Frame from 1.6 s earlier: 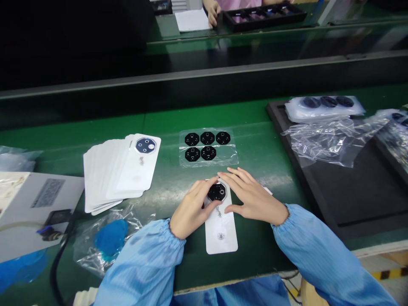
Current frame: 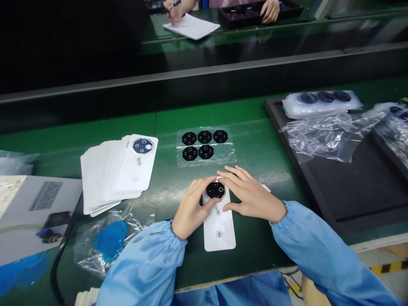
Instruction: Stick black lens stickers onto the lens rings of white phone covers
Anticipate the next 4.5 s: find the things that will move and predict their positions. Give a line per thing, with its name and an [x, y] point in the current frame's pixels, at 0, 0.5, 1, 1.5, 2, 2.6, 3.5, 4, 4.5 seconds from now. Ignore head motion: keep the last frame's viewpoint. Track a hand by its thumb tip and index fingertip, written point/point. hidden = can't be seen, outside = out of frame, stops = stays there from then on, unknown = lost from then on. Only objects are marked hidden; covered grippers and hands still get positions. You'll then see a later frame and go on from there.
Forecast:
left hand: [219, 198]/[219, 177] [218, 198]/[220, 176] [217, 198]/[218, 174] [215, 196]/[218, 172] [215, 196]/[218, 173] [215, 196]/[217, 170] [214, 197]/[215, 170] [215, 195]/[218, 170] [216, 197]/[217, 172]

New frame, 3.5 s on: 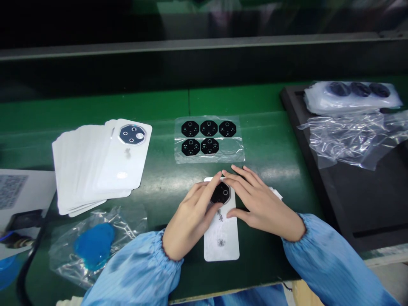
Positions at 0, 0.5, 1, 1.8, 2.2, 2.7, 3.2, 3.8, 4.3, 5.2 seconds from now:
left hand: [218, 202]/[223, 173] [220, 200]/[226, 173] [220, 202]/[225, 176] [220, 203]/[224, 175] [220, 202]/[226, 175] [221, 203]/[226, 174] [221, 203]/[226, 173] [221, 204]/[226, 172] [224, 210]/[220, 171] [222, 199]/[213, 176]
right hand: [227, 213]/[222, 182] [227, 212]/[220, 177] [228, 215]/[219, 177] [228, 213]/[220, 179] [229, 213]/[220, 178] [228, 214]/[220, 178] [228, 214]/[220, 178] [228, 214]/[219, 179] [231, 205]/[214, 196] [228, 202]/[228, 185]

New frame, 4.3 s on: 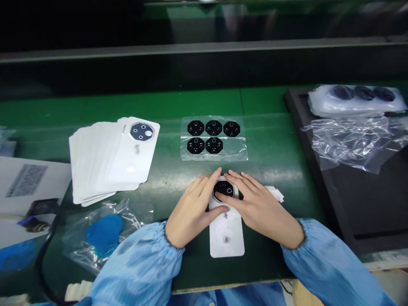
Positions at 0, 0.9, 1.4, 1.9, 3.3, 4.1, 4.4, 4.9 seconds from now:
white phone cover: [226, 219] [227, 217] [325, 236] hidden outside stops
black lens sticker: [223, 190] [224, 190] [315, 202] hidden [382, 205] stops
white phone cover: [135, 151] [135, 151] [135, 151] [138, 152] [210, 227] stops
blue protective film: [142, 131] [142, 131] [142, 131] [146, 132] [210, 194] [210, 191] [211, 192] [211, 235]
left hand: [226, 206]/[223, 168] [224, 195]/[217, 173] [205, 180]/[213, 177] [142, 161]/[116, 151] [210, 190]/[208, 187] [211, 186]/[209, 181] [209, 190]/[208, 186] [190, 249]/[199, 255]
right hand: [233, 202]/[217, 192] [231, 197]/[231, 182] [311, 201]/[308, 182] unknown

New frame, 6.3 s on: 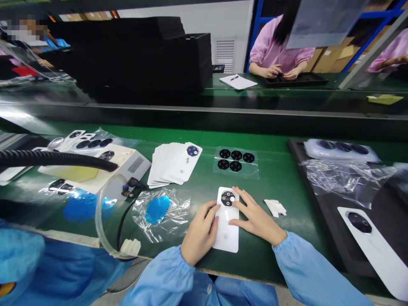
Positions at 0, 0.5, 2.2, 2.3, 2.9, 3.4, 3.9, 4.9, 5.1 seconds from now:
white phone cover: [226, 218] [228, 219] outside outside [144, 271] [214, 242] [245, 211] [247, 218] [262, 211]
small white wiping cloth: [275, 207] [275, 207] hidden hidden hidden [277, 207] [256, 197] [252, 198] [287, 183]
left hand: [213, 216]/[219, 206] [223, 219]/[226, 201] outside outside unknown

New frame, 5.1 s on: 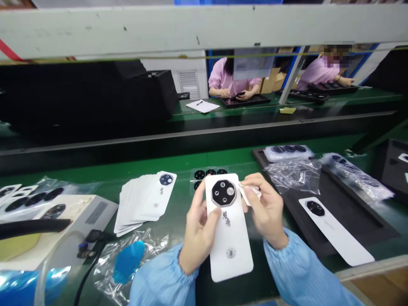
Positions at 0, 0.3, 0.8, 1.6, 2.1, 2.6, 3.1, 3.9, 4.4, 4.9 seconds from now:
white phone cover: [228, 226] [217, 234] [199, 229] [201, 230] [203, 231] [198, 229] [198, 231] [203, 236] [208, 236] [204, 232]
small white wiping cloth: [249, 192] [234, 203] [208, 205] [236, 214] [235, 218] [207, 203] [235, 217] [228, 218] [206, 201] [240, 210]
left hand: [222, 206]/[208, 179] [202, 206]/[173, 174] [190, 210]/[168, 182] [187, 207]/[176, 181] [189, 209]/[177, 182] [191, 205]/[168, 180] [189, 208]/[164, 175] [198, 212]/[172, 175] [205, 216]/[190, 186] [200, 210]/[184, 180]
right hand: [245, 191]/[239, 189] [233, 206]/[220, 197] [214, 212]/[193, 204] [230, 206]/[214, 206] [227, 209]/[210, 207] [216, 215]/[195, 204] [229, 206]/[214, 205] [227, 213]/[211, 212] [219, 212]/[201, 204] [233, 206]/[217, 205]

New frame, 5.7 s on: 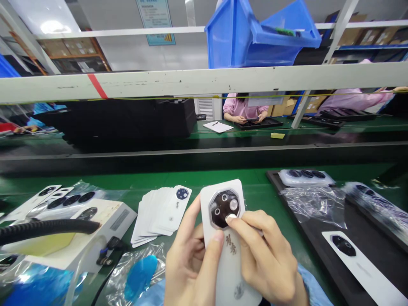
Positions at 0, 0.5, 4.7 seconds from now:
white phone cover: [230, 247] [233, 252] [248, 267]
small white wiping cloth: [233, 219] [273, 239] [303, 242]
left hand: [228, 224]/[198, 195] [223, 223]/[203, 193] [240, 236]/[217, 199]
right hand: [247, 231]/[228, 222] [271, 229]/[262, 236] [299, 230]/[295, 233]

